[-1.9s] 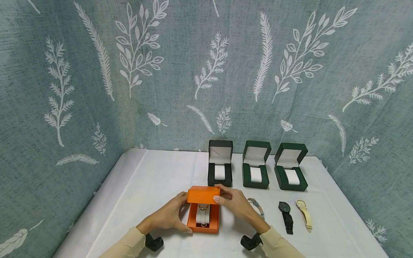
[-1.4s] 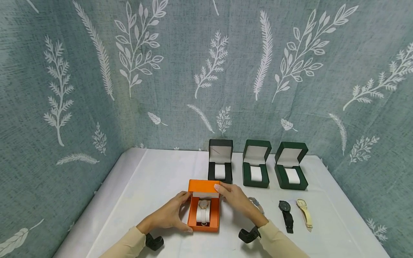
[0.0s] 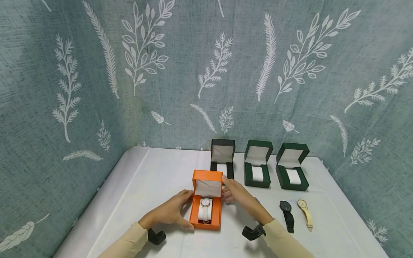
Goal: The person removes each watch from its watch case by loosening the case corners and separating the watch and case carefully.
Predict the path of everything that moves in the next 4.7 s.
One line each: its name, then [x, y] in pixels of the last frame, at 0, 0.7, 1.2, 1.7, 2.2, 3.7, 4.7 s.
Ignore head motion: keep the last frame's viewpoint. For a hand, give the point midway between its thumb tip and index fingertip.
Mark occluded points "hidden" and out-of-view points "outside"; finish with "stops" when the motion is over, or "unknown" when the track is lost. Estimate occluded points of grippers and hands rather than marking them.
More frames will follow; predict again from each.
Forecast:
left hand: [190, 207] [190, 208] [190, 207] [188, 201] [197, 205] stops
right hand: [217, 180] [214, 205] [212, 208] stops

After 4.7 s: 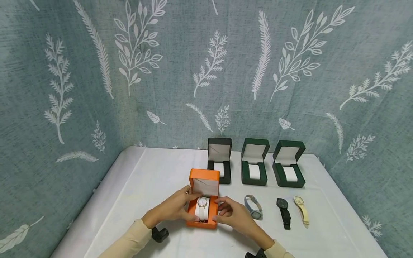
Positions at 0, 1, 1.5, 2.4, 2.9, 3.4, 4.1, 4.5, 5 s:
white strap watch: [202, 207] [201, 207] [200, 205] [205, 206] [207, 206] [210, 206] [211, 206] [211, 206] [216, 207]
right hand: [209, 209] [208, 209] [208, 209] [199, 206] [195, 206] [198, 206] [201, 205] [202, 206] [207, 206]

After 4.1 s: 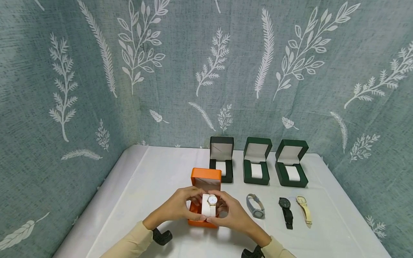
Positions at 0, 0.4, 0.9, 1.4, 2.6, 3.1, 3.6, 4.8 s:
white strap watch: [212, 204] [213, 205] [218, 205] [228, 202] [234, 203] [232, 202] [234, 202] [234, 198]
right hand: [202, 203] [203, 205] [209, 205] [219, 201] [226, 201] [225, 200] [225, 203] [208, 209]

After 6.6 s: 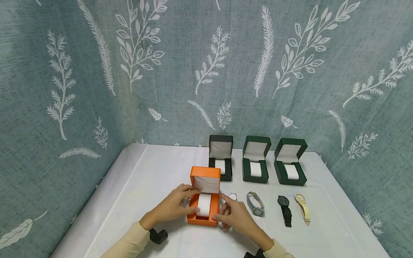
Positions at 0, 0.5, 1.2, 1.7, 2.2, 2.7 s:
orange watch box: [205, 197] [205, 197] [197, 181] [185, 165] [181, 160] [181, 160]
white watch cushion: [204, 205] [204, 205] [197, 190] [184, 173] [180, 169] [181, 168]
left hand: [196, 200] [186, 202] [181, 189] [170, 173] [166, 168] [167, 167]
right hand: [210, 205] [209, 209] [200, 194] [188, 176] [183, 174] [182, 174]

